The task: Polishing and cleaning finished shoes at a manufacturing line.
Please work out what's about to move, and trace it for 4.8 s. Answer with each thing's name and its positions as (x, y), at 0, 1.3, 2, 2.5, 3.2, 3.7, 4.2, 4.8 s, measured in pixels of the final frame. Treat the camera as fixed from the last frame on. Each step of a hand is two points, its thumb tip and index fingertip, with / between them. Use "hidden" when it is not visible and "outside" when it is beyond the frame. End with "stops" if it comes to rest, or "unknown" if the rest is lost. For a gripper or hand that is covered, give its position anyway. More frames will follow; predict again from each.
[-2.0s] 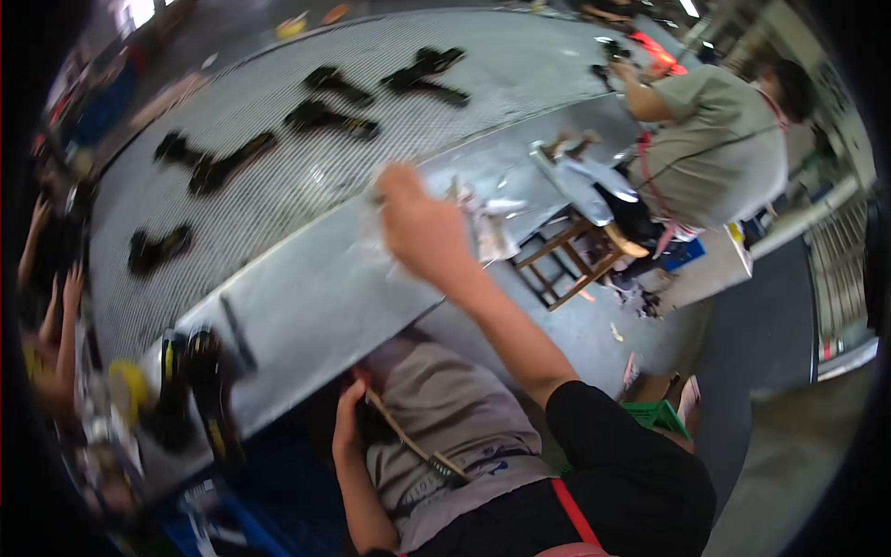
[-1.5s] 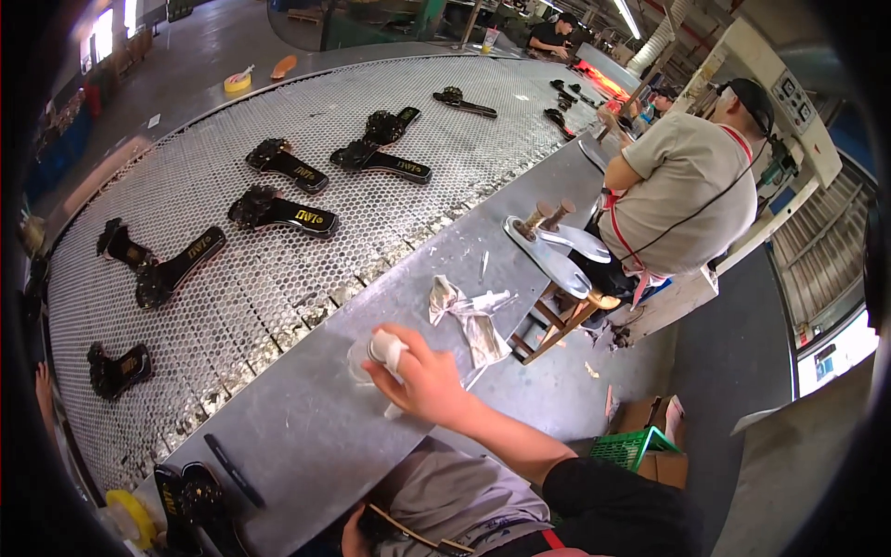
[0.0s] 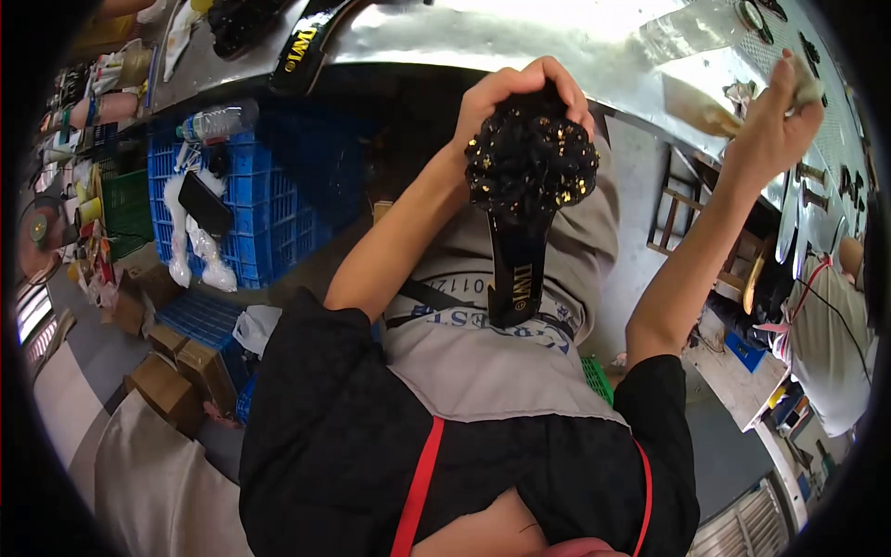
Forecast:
black flower sandal with gold lettering: (525, 202) (523, 245) (472, 243) (426, 257) (482, 208) (574, 207) (568, 211) (521, 73)
white wiping cloth: (794, 91) (530, 213) (605, 291) (544, 300) (620, 245) (603, 166) (611, 117) (632, 187)
clear plastic bottle with white cap: (710, 42) hidden hidden hidden hidden (688, 30) stops
left hand: (536, 75)/(567, 99) (526, 105)/(535, 142) (433, 128)/(470, 104) (343, 137)/(367, 109) (382, 5)/(540, 35) (545, 31)/(601, 133) (586, 41)/(618, 103) (541, 0)/(553, 1)
right hand: (784, 66)/(782, 60) (558, 241)/(525, 231) (599, 304)/(587, 292) (547, 320)/(531, 296) (602, 260)/(597, 223) (595, 205)/(600, 180) (621, 159)/(611, 122) (636, 187)/(629, 167)

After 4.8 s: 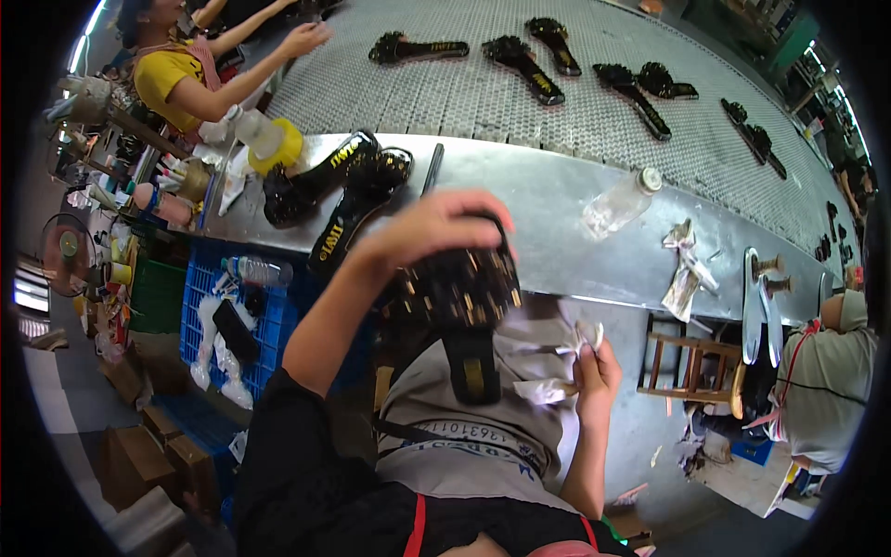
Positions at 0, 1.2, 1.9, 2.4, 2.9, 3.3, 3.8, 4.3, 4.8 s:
black flower sandal with gold lettering: (466, 299) (449, 42) hidden hidden hidden hidden hidden hidden hidden
black flower sandal with gold lettering: (358, 209) (358, 209) (358, 209) (358, 209) (358, 209) (358, 209) (358, 209) (366, 207) (340, 201)
white wiping cloth: (582, 351) (550, 341) (504, 313) (523, 317) (542, 314) (601, 293) (647, 213) (678, 202) (671, 245)
clear plastic bottle with white cap: (620, 203) (620, 203) (620, 203) (620, 203) (620, 203) (620, 203) (617, 203) (631, 207) (653, 195)
left hand: (489, 234)/(501, 228) (539, 329)/(544, 315) (517, 282)/(520, 278) (523, 282)/(522, 275) (525, 269)/(538, 269) (571, 345)/(589, 318) (428, 320)/(452, 305) (406, 197)/(382, 149) (322, 173)/(309, 159)
right hand: (586, 350)/(579, 336) (543, 338)/(540, 329) (525, 308)/(519, 299) (547, 285)/(541, 273) (569, 293)/(559, 291) (620, 255)/(614, 261) (630, 180)/(661, 170) (673, 187)/(685, 190) (705, 182)/(708, 183)

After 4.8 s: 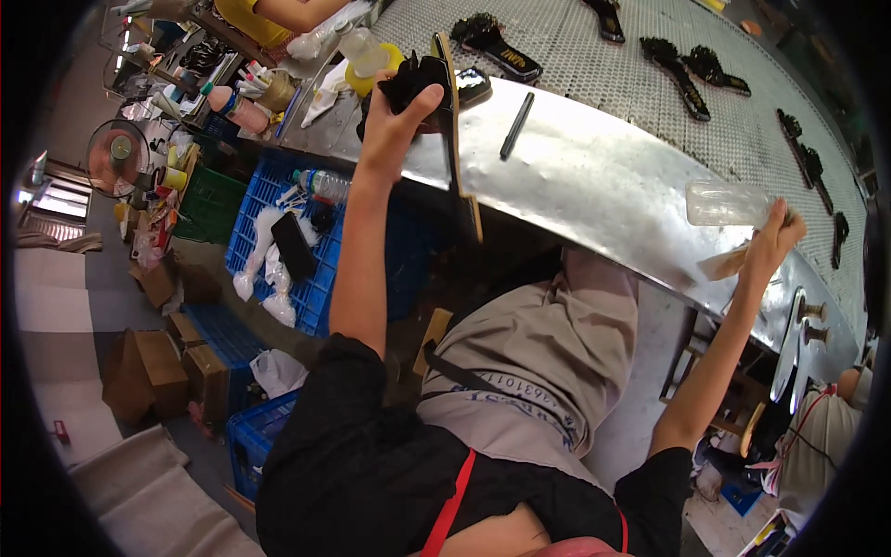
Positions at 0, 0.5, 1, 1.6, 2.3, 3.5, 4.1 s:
black flower sandal with gold lettering: (445, 128) (539, 317) (510, 319) (499, 313) (511, 319) (565, 333) (559, 332)
white wiping cloth: (738, 255) (668, 272) (558, 294) (523, 310) (535, 323) (645, 315) (732, 259)
clear plastic bottle with white cap: (731, 203) (688, 216) hidden hidden hidden hidden (701, 202)
left hand: (441, 94)/(424, 80) (548, 282)/(550, 242) (514, 276)/(513, 252) (498, 292)/(490, 270) (520, 309)/(508, 283) (582, 289)/(577, 281) (573, 285)/(573, 281)
right hand: (779, 203)/(781, 207) (718, 202)/(751, 192) (544, 310)/(549, 292) (515, 332)/(518, 311) (528, 341)/(531, 315) (664, 317)/(660, 320) (711, 235)/(739, 238)

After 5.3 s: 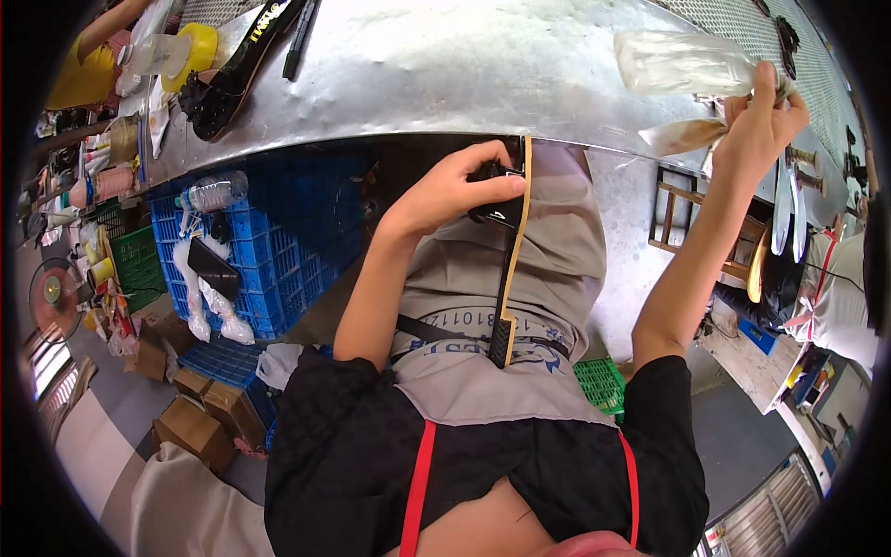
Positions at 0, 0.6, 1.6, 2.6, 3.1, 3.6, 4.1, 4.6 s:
white wiping cloth: (703, 128) (739, 150) (521, 229) (530, 184) (526, 217) (520, 238) (545, 252) (541, 248)
clear plastic bottle with white cap: (689, 64) (658, 88) stops
left hand: (523, 187)/(507, 189) (506, 187)/(510, 194) (509, 187)/(502, 194) (506, 179)/(504, 189) (510, 177)/(506, 188) (505, 157)/(531, 176) (454, 136)/(505, 169) (426, 203)/(454, 218)
right hand: (761, 66)/(768, 74) (689, 116)/(745, 109) (531, 253)/(518, 208) (530, 251)/(525, 207) (529, 245)/(523, 197) (541, 262)/(522, 226) (560, 266)/(550, 248) (550, 263)/(542, 242)

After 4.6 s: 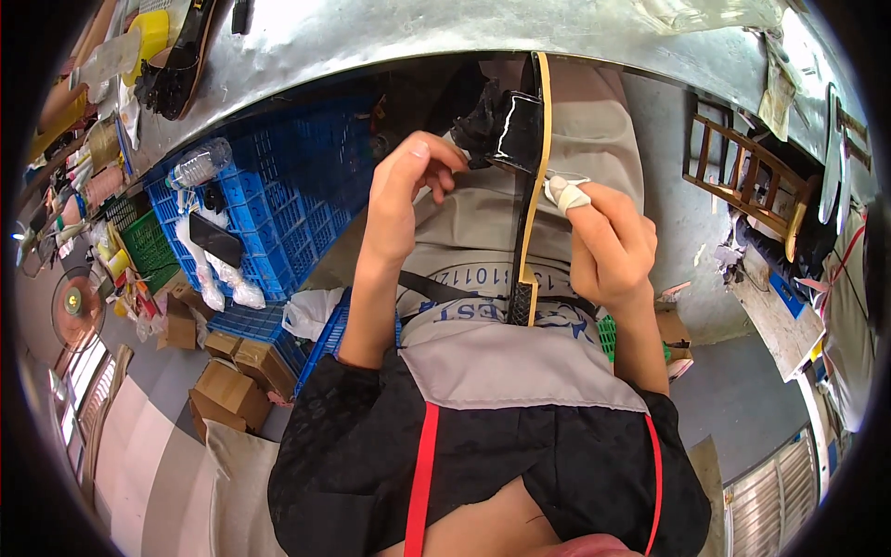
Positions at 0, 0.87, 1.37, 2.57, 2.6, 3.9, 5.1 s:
black flower sandal with gold lettering: (528, 184) (527, 183) (525, 184) (526, 182) (526, 184) (488, 210) (501, 208)
white wiping cloth: (565, 194) (597, 123) (543, 148) (536, 118) (559, 80) (775, 143) (757, 50)
clear plastic bottle with white cap: (707, 14) (707, 14) (707, 14) (707, 14) (707, 14) (707, 14) outside
left hand: (416, 144)/(456, 158) (525, 183)/(492, 229) (515, 168)/(508, 207) (466, 79)/(505, 93) (476, 74)/(522, 91) (457, 69)/(523, 98) (461, 69)/(518, 99)
right hand: (577, 212)/(566, 188) (599, 146)/(589, 125) (564, 172)/(540, 153) (583, 147)/(544, 128) (596, 133)/(562, 106) (773, 141)/(783, 122) unknown

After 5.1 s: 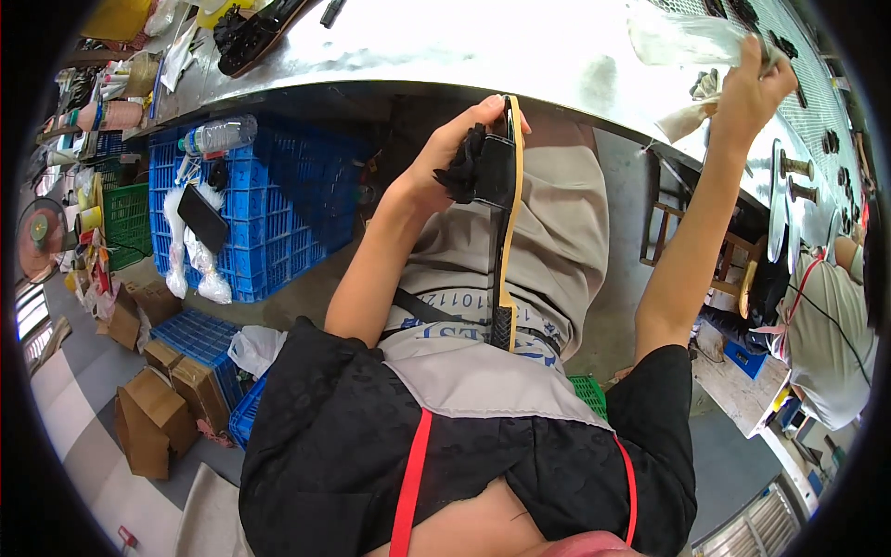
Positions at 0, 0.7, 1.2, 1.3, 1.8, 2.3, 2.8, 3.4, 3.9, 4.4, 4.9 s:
black flower sandal with gold lettering: (501, 216) (503, 218) (505, 230) (505, 232) (510, 237) (508, 236) (491, 224) (501, 223) (475, 228) stops
white wiping cloth: (703, 109) (661, 159) (505, 255) (503, 297) (527, 233) (513, 271) (743, 83) (714, 89) (704, 117) (680, 169) (516, 253)
clear plastic bottle with white cap: (689, 38) (658, 53) (658, 53) (658, 53) (658, 53) (658, 53) (658, 53) (699, 59) (677, 61) (633, 68) hidden
left hand: (494, 100)/(527, 132) (497, 113)/(527, 140) (498, 125)/(523, 153) (499, 127)/(523, 154) (509, 134)/(529, 159) (508, 140)/(525, 168) (485, 127)/(503, 153) (466, 110)/(506, 129) (457, 118)/(464, 139) (451, 103)/(461, 124) (458, 114)/(466, 126)
right hand: (750, 45)/(756, 53) (672, 128)/(669, 107) (535, 272)/(501, 259) (531, 294)/(496, 291) (548, 263)/(510, 254) (544, 271)/(511, 261) (707, 69)/(738, 58) (747, 62)/(743, 67) unknown

